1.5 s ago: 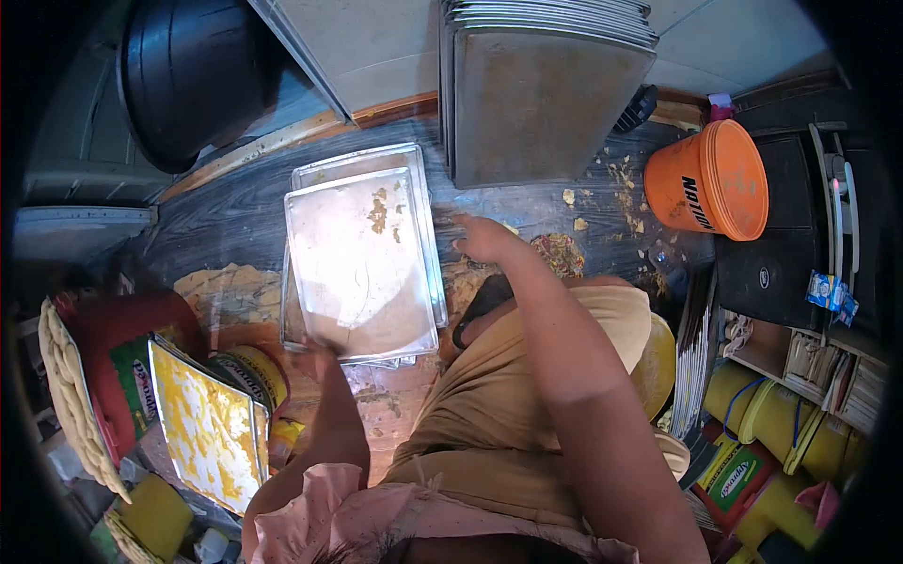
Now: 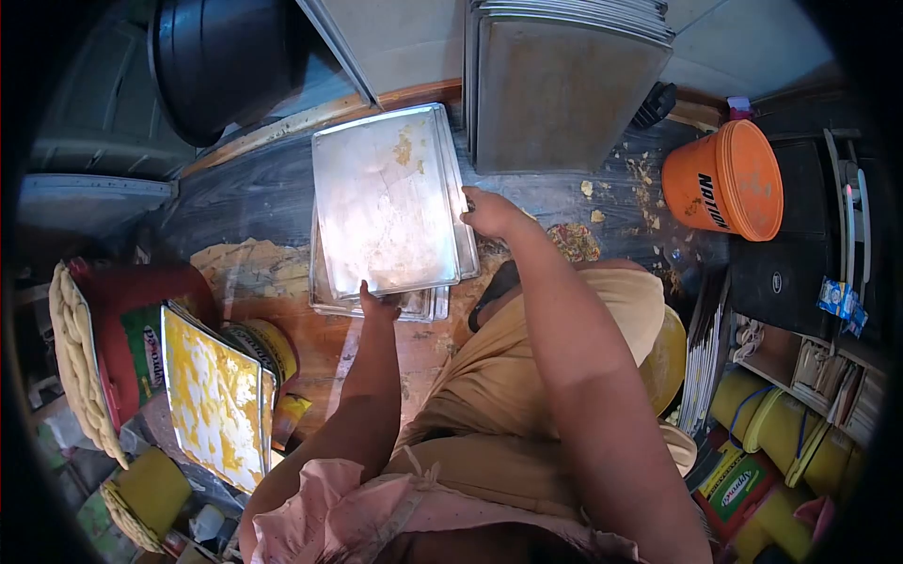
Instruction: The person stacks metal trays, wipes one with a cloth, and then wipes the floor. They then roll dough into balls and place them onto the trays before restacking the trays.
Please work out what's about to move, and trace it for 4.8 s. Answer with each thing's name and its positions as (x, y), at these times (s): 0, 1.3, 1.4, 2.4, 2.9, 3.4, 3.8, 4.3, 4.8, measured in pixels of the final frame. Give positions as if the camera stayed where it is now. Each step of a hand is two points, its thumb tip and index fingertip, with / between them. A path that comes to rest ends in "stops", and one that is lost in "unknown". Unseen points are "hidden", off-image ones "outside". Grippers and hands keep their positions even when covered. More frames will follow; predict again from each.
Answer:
bunch of shiny silver trays: (387, 204) (362, 215) (363, 216) (365, 217) (385, 220) (385, 220) (385, 220) (385, 220) hidden
left hand: (365, 278)/(385, 287) (342, 300)/(359, 297) (345, 296)/(365, 290) (352, 304)/(369, 311) (346, 321)/(372, 322) (503, 353)/(508, 353) (583, 326)/(570, 302) (729, 331)/(723, 308) (733, 332)/(716, 317)
right hand: (462, 218)/(466, 189) (466, 222)/(468, 191) (465, 220)/(467, 189) (524, 558)/(505, 513) (485, 562)/(452, 535) (575, 383)/(576, 353) (724, 366)/(742, 348) (711, 400)/(703, 404) (715, 392)/(705, 390)

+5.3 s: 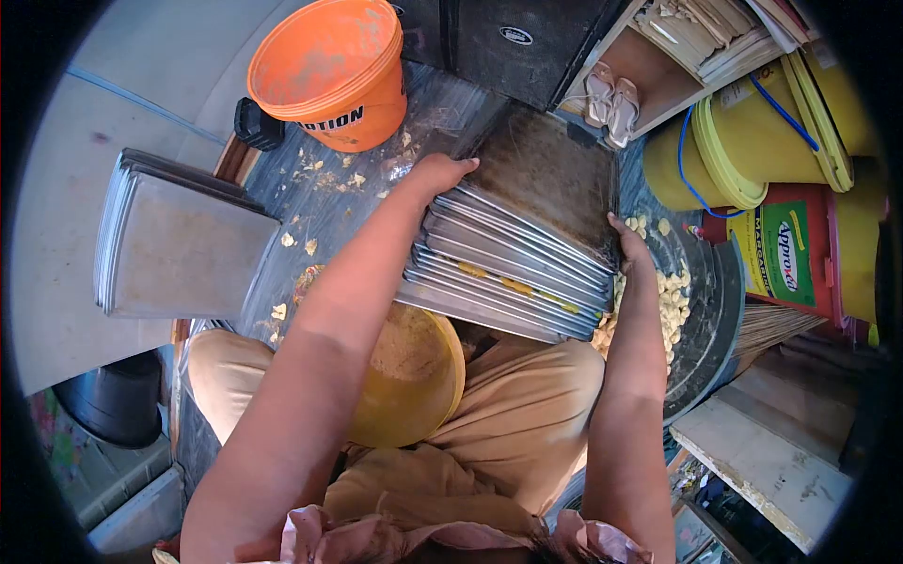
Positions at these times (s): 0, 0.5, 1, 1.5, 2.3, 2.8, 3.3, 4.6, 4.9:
bunch of brown-stained baking trays: (540, 183) (546, 178) (548, 176) (545, 176) (555, 169) (568, 152) (579, 135) (518, 257) (423, 336)
left hand: (478, 165)/(451, 174) (474, 142)/(471, 168) (486, 164)/(457, 168) (485, 162)/(452, 167) (480, 128)/(467, 145) (485, 86)/(484, 106) (481, 55)/(487, 88) (408, 226)/(398, 247) (260, 384)/(291, 387)
right hand: (609, 214)/(598, 221) (624, 208)/(612, 210) (624, 209)/(612, 211) (625, 210)/(612, 214) (649, 197)/(634, 199) (687, 197)/(661, 186) (700, 193)/(679, 179) (643, 319)/(627, 312) (585, 444)/(572, 393)

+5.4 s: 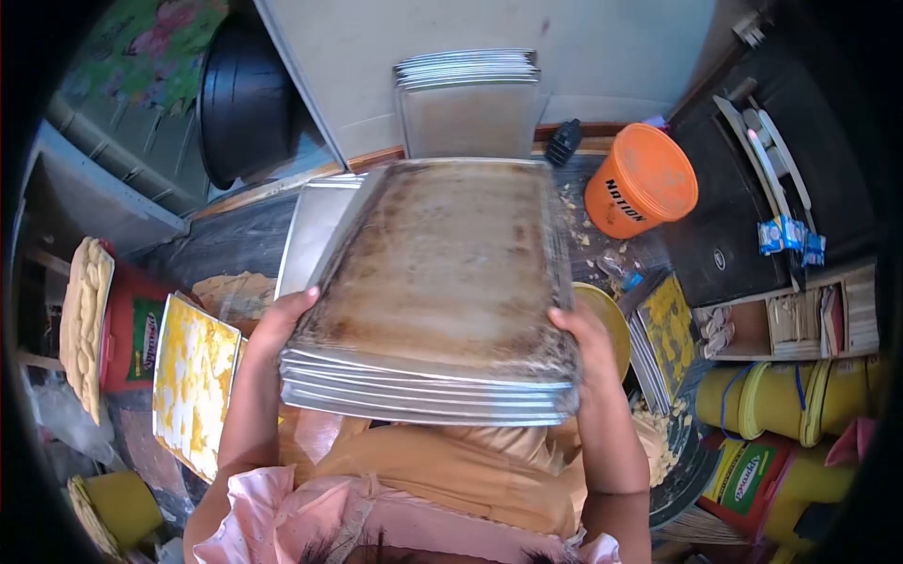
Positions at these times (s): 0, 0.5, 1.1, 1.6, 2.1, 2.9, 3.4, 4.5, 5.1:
bunch of brown-stained baking trays: (440, 275) (337, 252) (338, 250) (345, 237) (347, 222) stops
left hand: (315, 288)/(330, 305) (261, 277)/(270, 285) (282, 275)/(277, 280) (348, 200)/(345, 197) (354, 159)/(358, 166) (413, 191)/(417, 200) (480, 237)/(478, 230) (487, 245)/(490, 241) (491, 264)/(496, 257)
right hand: (558, 315)/(547, 286) (388, 214)/(384, 216) (388, 243)/(393, 234) (393, 244)/(396, 225) (391, 228)/(389, 214) (406, 221)/(402, 214) (465, 216)/(465, 195) (567, 259)/(571, 257) (565, 258)/(570, 252)

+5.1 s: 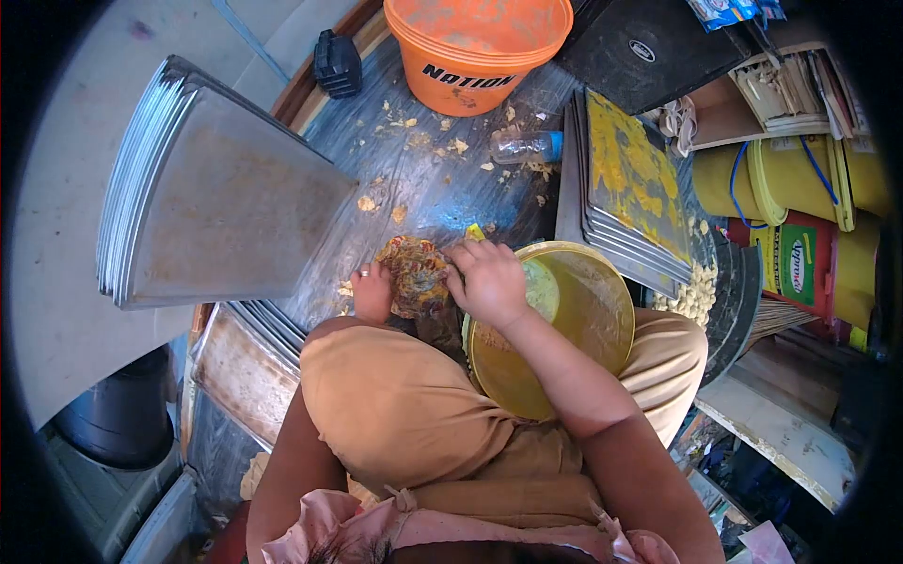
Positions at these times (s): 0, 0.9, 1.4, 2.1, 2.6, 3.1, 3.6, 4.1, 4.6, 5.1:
yellow greased tray: (635, 173) (635, 173) (635, 173) (635, 173) (637, 177) (655, 204) (671, 263) (361, 557) outside outside
black square scraper: hidden hidden (656, 139) (656, 139) (656, 139) (668, 155) (682, 119) (160, 241) (238, 557) (272, 534)
left hand: (387, 288)/(384, 274) (404, 299)/(411, 280) (373, 226)/(354, 188) (614, 233)/(610, 199) (618, 194)/(604, 190) (627, 235)/(622, 236) (608, 413)/(602, 399) outside outside outside
right hand: (453, 270)/(453, 254) (453, 274)/(454, 258) (613, 560)/(589, 478) unknown

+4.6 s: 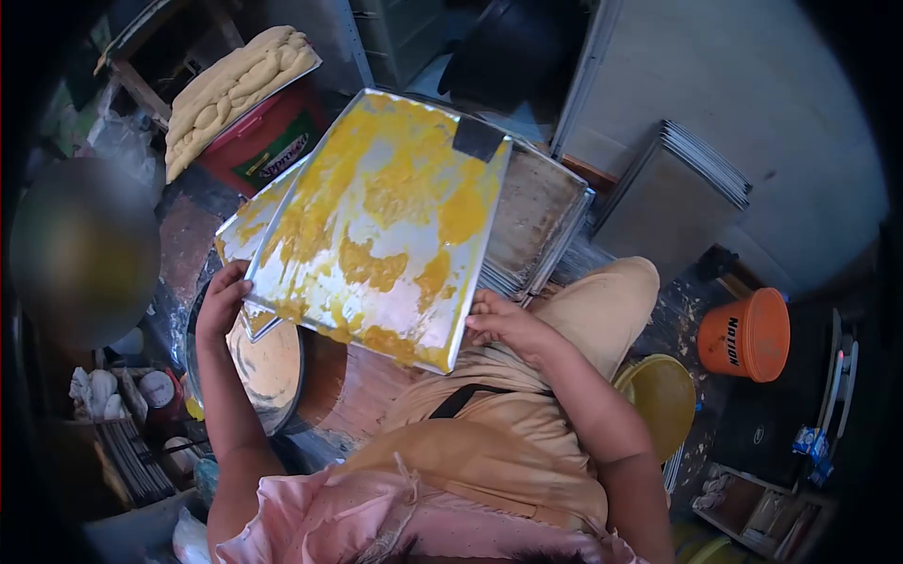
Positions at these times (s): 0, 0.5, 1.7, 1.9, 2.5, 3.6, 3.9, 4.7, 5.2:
yellow greased tray: (384, 230) (300, 239) (353, 200) stops
black square scraper: (477, 138) (377, 175) (366, 177) (405, 167) (565, 265) hidden hidden hidden hidden
bunch of crumb-speckled metal trays: (680, 470) (680, 470) (680, 470) (680, 470) (680, 470) (687, 460) (696, 467) (726, 477) (716, 472)
left hand: (247, 286)/(255, 270) (198, 270)/(202, 266) (367, 168)/(373, 160) (401, 166)/(404, 155) (576, 258)/(573, 252) (707, 426)/(697, 420) (698, 438)/(687, 434) (743, 429)/(731, 430) (736, 429)/(720, 431)
right hand: (467, 319)/(462, 305) (428, 293)/(425, 270) (481, 301)/(485, 279) (485, 305)/(487, 282) (529, 313)/(534, 291) (659, 510)/(653, 510) (664, 514)/(656, 514) (702, 536)/(697, 523) (689, 529)/(684, 520)

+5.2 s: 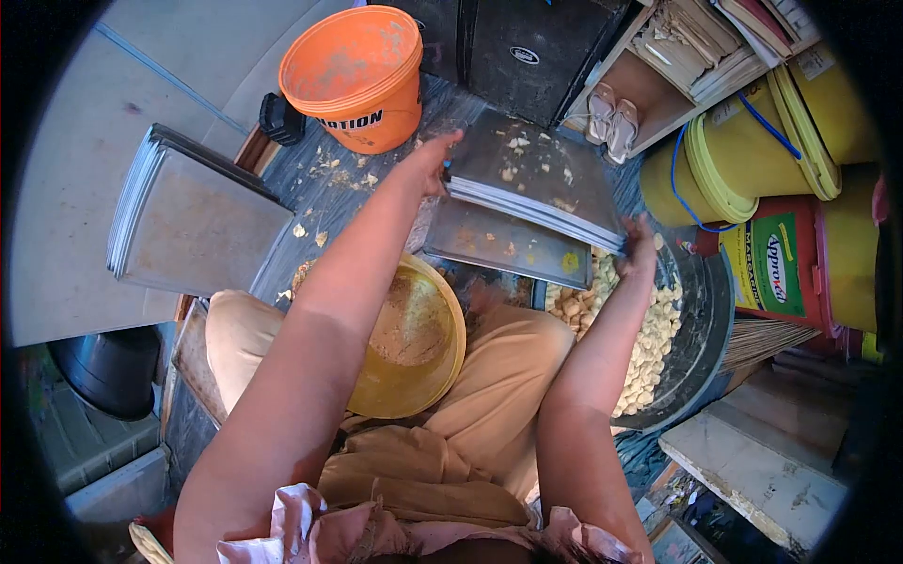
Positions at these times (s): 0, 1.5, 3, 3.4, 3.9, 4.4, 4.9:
bunch of crumb-speckled metal trays: (536, 176) (513, 207) (218, 402) (217, 370) stops
silver tray with a yellow spot: (508, 243) (508, 243) (508, 243) (508, 243) (508, 243) (495, 203) (477, 193)
left hand: (462, 131)/(467, 156) (417, 209)/(417, 228) (200, 473)/(210, 470) (205, 421)/(199, 424) (191, 284)/(168, 258) (298, 266)/(278, 230) (273, 305)/(274, 273)
right hand: (641, 215)/(622, 217) (623, 261)/(614, 265) (210, 404)/(220, 395) (208, 410)/(212, 387) (374, 226)/(397, 192) (521, 248)/(514, 251) (522, 188)/(509, 200)

